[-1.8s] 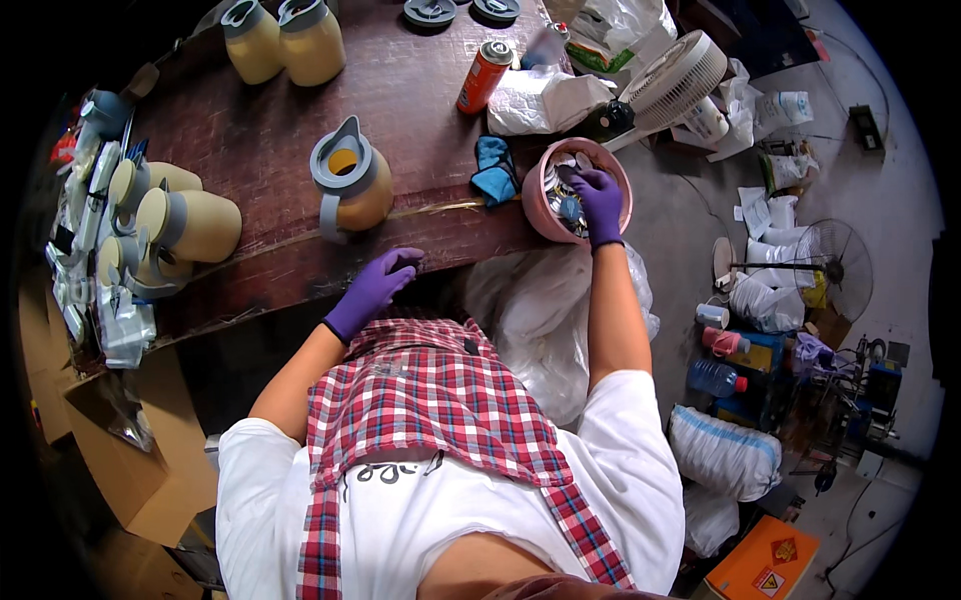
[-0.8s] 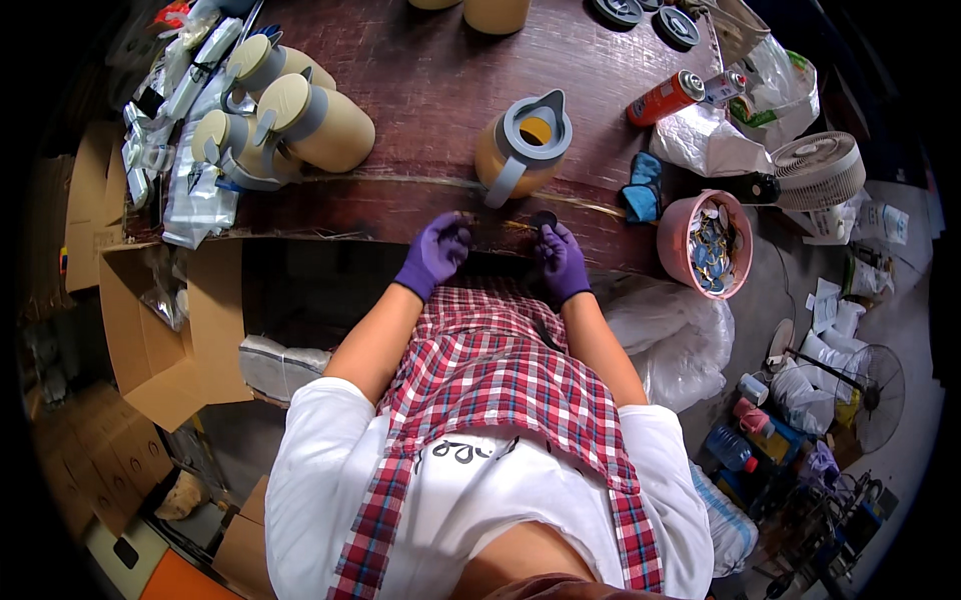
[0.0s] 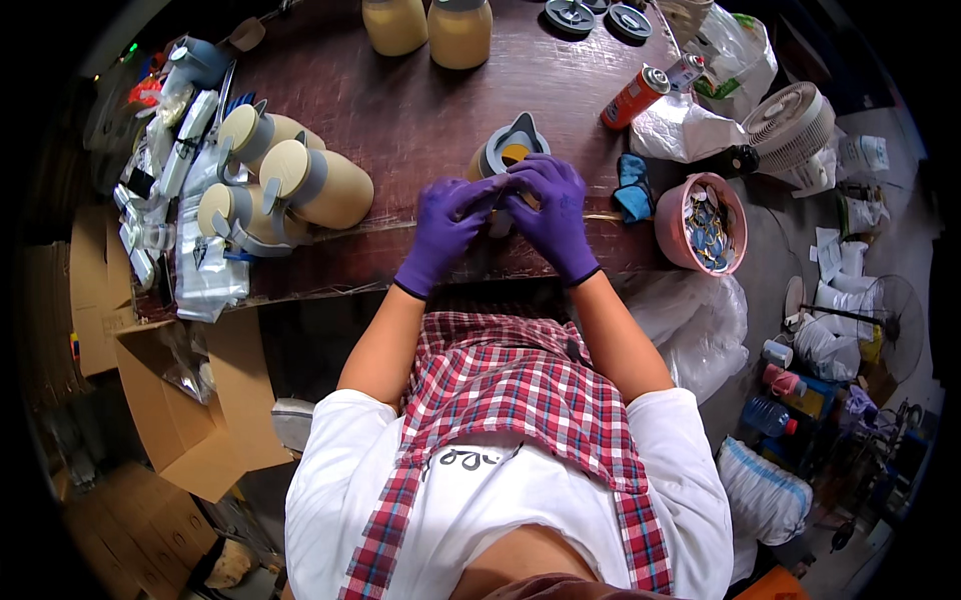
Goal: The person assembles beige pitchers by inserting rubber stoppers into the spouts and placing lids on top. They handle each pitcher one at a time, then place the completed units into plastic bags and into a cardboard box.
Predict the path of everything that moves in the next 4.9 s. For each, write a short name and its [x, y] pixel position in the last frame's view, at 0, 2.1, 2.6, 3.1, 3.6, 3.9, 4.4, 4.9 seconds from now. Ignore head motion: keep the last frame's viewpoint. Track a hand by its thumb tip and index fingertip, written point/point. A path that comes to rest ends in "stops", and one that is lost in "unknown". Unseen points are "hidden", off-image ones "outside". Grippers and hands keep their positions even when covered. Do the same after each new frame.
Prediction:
beige pitcher with grey handle: [509, 156] [480, 205] [580, 274] [555, 304] [562, 287] [517, 310] [542, 251] [524, 328]
round tag with gold string: hidden hidden [582, 228] [587, 251] [613, 267] [555, 320] [625, 243] [633, 229]
beige lid with grey lever: hidden hidden [781, 269] [751, 370] [703, 305] [682, 269] [658, 231] [843, 492]
left hand: [490, 206]/[503, 180] [471, 215]/[461, 191] [528, 226]/[545, 219] [537, 212]/[547, 224] [556, 248]/[556, 228] [541, 246]/[541, 251] [549, 250]/[539, 216] [511, 202]/[538, 221]
right hand: [513, 196]/[515, 180] [639, 345]/[640, 340] [686, 276]/[706, 227] [649, 332]/[651, 237] [664, 239]/[664, 182] [591, 436]/[532, 430] [646, 184]/[627, 165] [639, 359]/[604, 318]

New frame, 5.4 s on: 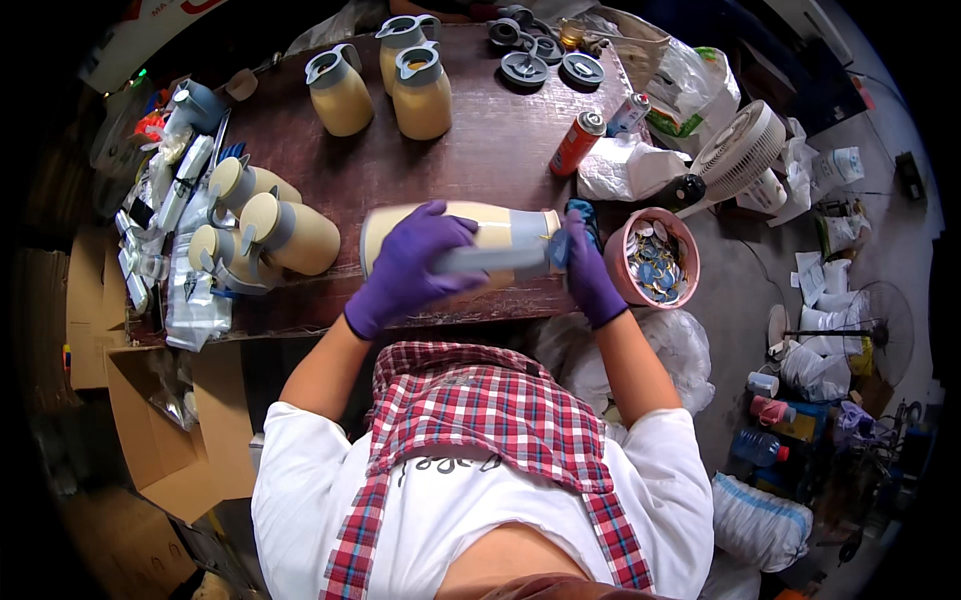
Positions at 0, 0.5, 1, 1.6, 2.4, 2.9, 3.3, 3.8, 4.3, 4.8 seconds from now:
beige pitcher with grey handle: [478, 244] [464, 289] [390, 194] [328, 171] stops
beige pitcher with grey handle: [422, 94] [422, 94] [422, 94] [425, 104] [461, 257] [484, 210] stops
round tag with gold string: [559, 249] [501, 216] [458, 194] hidden hidden hidden hidden hidden hidden hidden
round tag with gold string: hidden hidden hidden hidden hidden [699, 237] [552, 312] [497, 293] hidden hidden
beige lid with grey lever: [554, 237] [532, 247] [429, 169] [303, 141] stops
left hand: [482, 275]/[471, 252] [475, 303]/[464, 286] [404, 245]/[396, 228] [373, 232]/[362, 225] [403, 242]/[387, 221] [445, 276]/[428, 258] [521, 309]/[527, 285] [437, 294]/[447, 291] [465, 259]/[469, 242] [459, 238]/[473, 215]
right hand: [564, 223]/[548, 211] [555, 236]/[539, 224] [502, 171]/[495, 156] [428, 101]/[429, 87] [662, 229]/[662, 230] [709, 240]/[707, 236] [558, 295]/[547, 293] [510, 299]/[499, 288] [506, 246]/[503, 236] [485, 224]/[487, 212]

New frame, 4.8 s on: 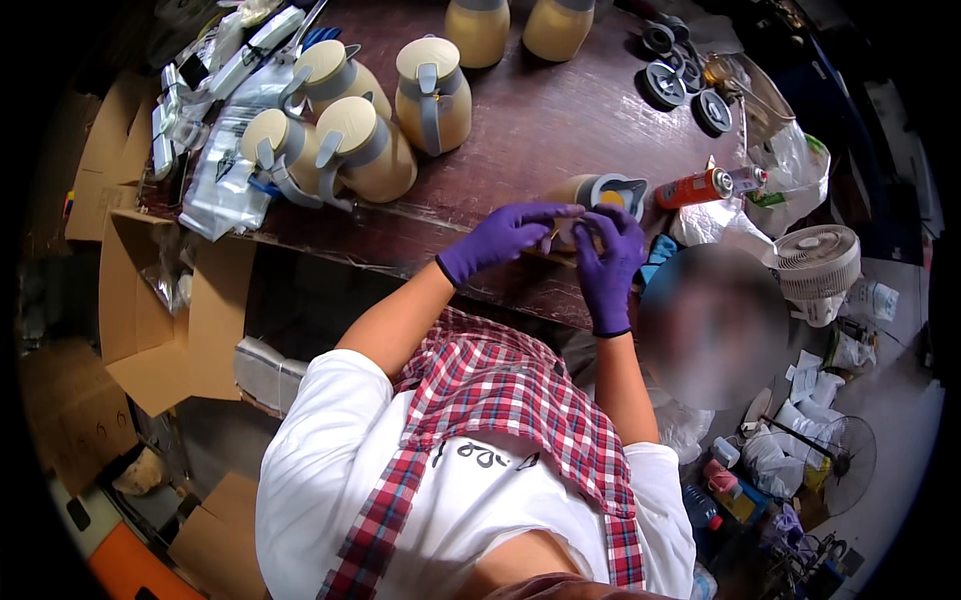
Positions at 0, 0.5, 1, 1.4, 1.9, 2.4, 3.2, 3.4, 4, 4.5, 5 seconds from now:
beige pitcher with grey handle: [598, 201] [598, 201] [598, 201] [563, 205] [632, 217] [575, 334] [492, 235] [492, 315] [518, 295] [424, 200] [411, 196]
beige pitcher with grey handle: [476, 28] [476, 28] [476, 28] [476, 28] [476, 28] [476, 28] [476, 28] [476, 28] [476, 28] [476, 28] [504, 63]
round tag with gold string: hidden hidden hidden hidden hidden [590, 293] [580, 321] [532, 285] [579, 297] [443, 164] [415, 246]
beige lid with grey lever: hidden hidden hidden hidden hidden [683, 376] [601, 288] [582, 341] [611, 304] [404, 127] [394, 167]
left hand: [554, 233]/[575, 215] [557, 219]/[585, 217] [501, 145]/[503, 118] [475, 227]/[479, 201] [535, 236]/[531, 209] [548, 295]/[548, 256] [527, 312]/[541, 281] [493, 276]/[502, 240] [515, 282]/[516, 245] [410, 241]/[396, 220] [410, 262]/[389, 244]
right hand: [584, 230]/[592, 219] [586, 238]/[593, 216] [578, 278]/[586, 262] [605, 423]/[607, 420] [603, 408]/[607, 402] [704, 364]/[694, 325] [588, 272]/[595, 245] [621, 272]/[620, 225] [636, 264]/[628, 230] [497, 59]/[496, 40] [523, 50]/[520, 35]

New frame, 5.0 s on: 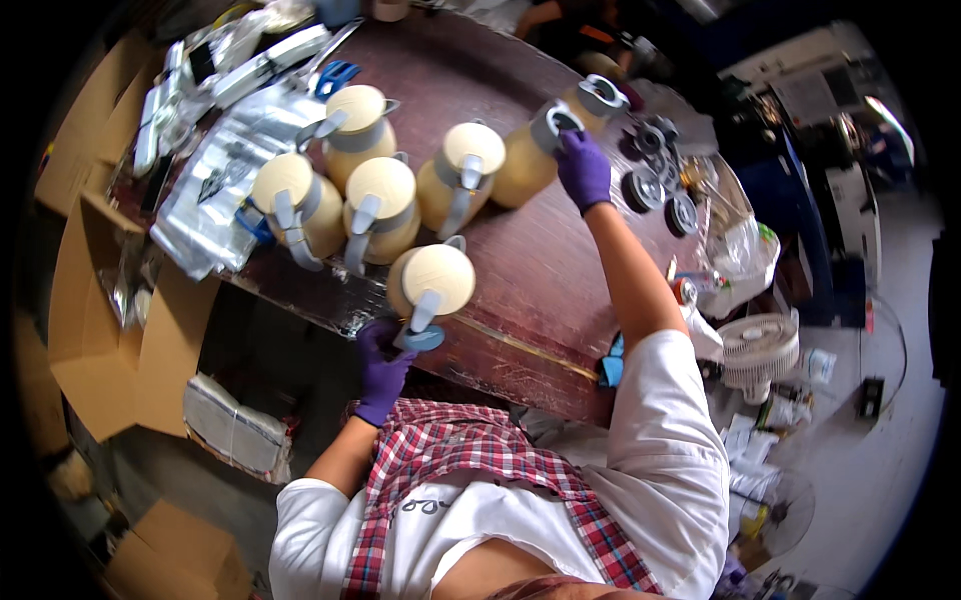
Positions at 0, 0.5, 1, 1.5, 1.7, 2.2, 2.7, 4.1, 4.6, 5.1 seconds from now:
beige pitcher with grey handle: [425, 289] [493, 345] stops
beige pitcher with grey handle: [529, 159] [548, 346] [540, 345] [540, 345] [540, 345] [542, 345] [554, 331] [575, 348] [484, 302] [479, 291]
round tag with gold string: [422, 339] [421, 319] stops
round tag with gold string: hidden hidden hidden [636, 433] [583, 430] [499, 378] [535, 386] [553, 304] hidden hidden
beige lid with grey lever: [438, 279] [502, 341] stops
left hand: [412, 352]/[392, 331] [431, 347]/[415, 329] [480, 418]/[482, 404] [613, 445]/[617, 426] [565, 438]/[570, 424] [513, 337]/[510, 328] [485, 361]/[488, 363] [527, 311]/[557, 311] [432, 340]/[435, 310] [454, 316]/[441, 292]
right hand: [554, 154]/[556, 137] [595, 383]/[593, 374] [661, 411]/[659, 410] [647, 431]/[637, 427] [598, 429]/[583, 429] [505, 393]/[506, 379] [539, 390]/[534, 384] [563, 381]/[577, 367] [559, 490]/[561, 488] [510, 479]/[525, 484]

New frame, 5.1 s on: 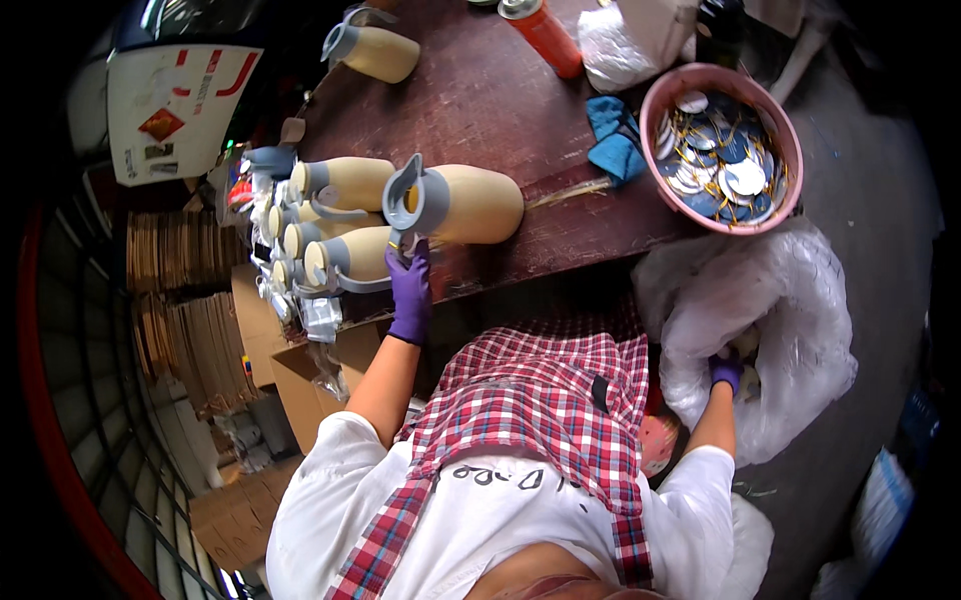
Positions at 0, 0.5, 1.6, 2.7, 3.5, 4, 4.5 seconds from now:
beige pitcher with grey handle: [456, 204] [446, 240] [462, 294] [500, 260] [405, 193] [414, 181] [414, 181]
beige pitcher with grey handle: [374, 51] [374, 51] [374, 51] [374, 51] [390, 57] [475, 147] [545, 212]
beige lid with grey lever: hidden [597, 291] [424, 251] [538, 188] [355, 186] [362, 176] [362, 176]
left hand: [421, 246]/[409, 238] [425, 268]/[410, 257] [432, 276]/[439, 226] [518, 262]/[487, 227] [428, 236]/[408, 227] [456, 235]/[432, 200] [474, 212]/[469, 199]
right hand: [713, 350]/[738, 347] [631, 327]/[665, 264] [451, 217]/[413, 138] [538, 156]/[533, 165] [379, 43]/[368, 31] [507, 135]/[490, 136] [752, 121]/[743, 99]

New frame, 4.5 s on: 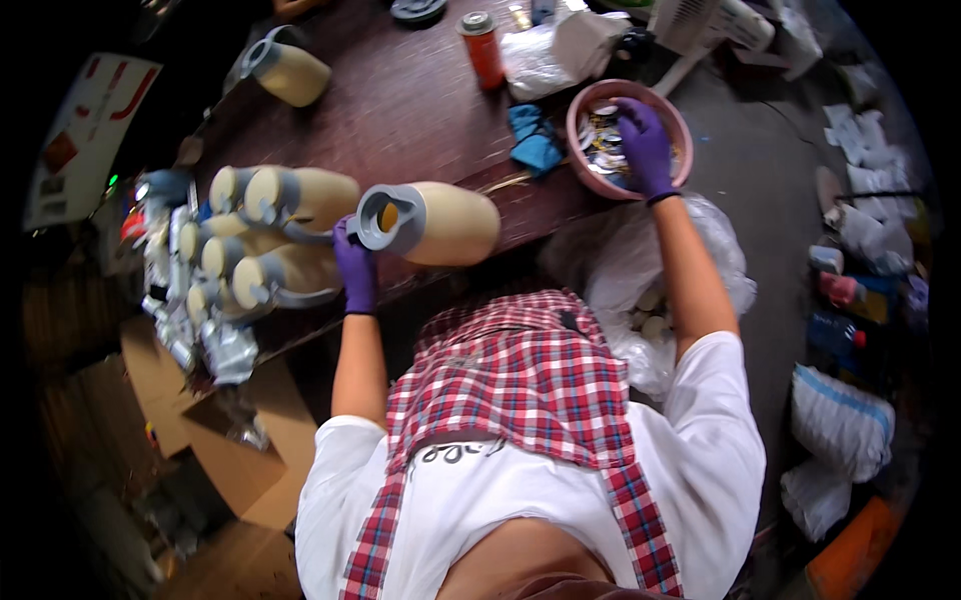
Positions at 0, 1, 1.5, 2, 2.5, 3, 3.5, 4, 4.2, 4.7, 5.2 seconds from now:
beige pitcher with grey handle: [429, 223] [425, 177] [450, 163] [456, 167] [456, 167] [456, 167] [456, 167] [432, 191] [406, 198] [338, 242] [377, 247]
round tag with gold string: hidden [626, 121] [671, 113] [643, 124] [557, 176] [483, 226] [445, 205] [373, 193] hidden hidden hidden
left hand: [364, 229]/[359, 218] [440, 234]/[422, 223] [454, 227]/[448, 209] [461, 248]/[454, 228] [497, 258]/[518, 241] [411, 210]/[421, 205] [436, 228]/[427, 195] [375, 212]/[381, 203] [347, 178]/[350, 162] [343, 303]/[325, 274] [352, 265]/[340, 248]
right hand: [619, 123]/[611, 104] [638, 129]/[635, 117] [682, 121]/[678, 109] [662, 126]/[654, 115] [528, 241]/[518, 239] [499, 220]/[492, 213] [463, 210]/[463, 199] [445, 213]/[442, 194] [454, 228]/[437, 206] [599, 316]/[616, 299] [628, 315]/[636, 301]

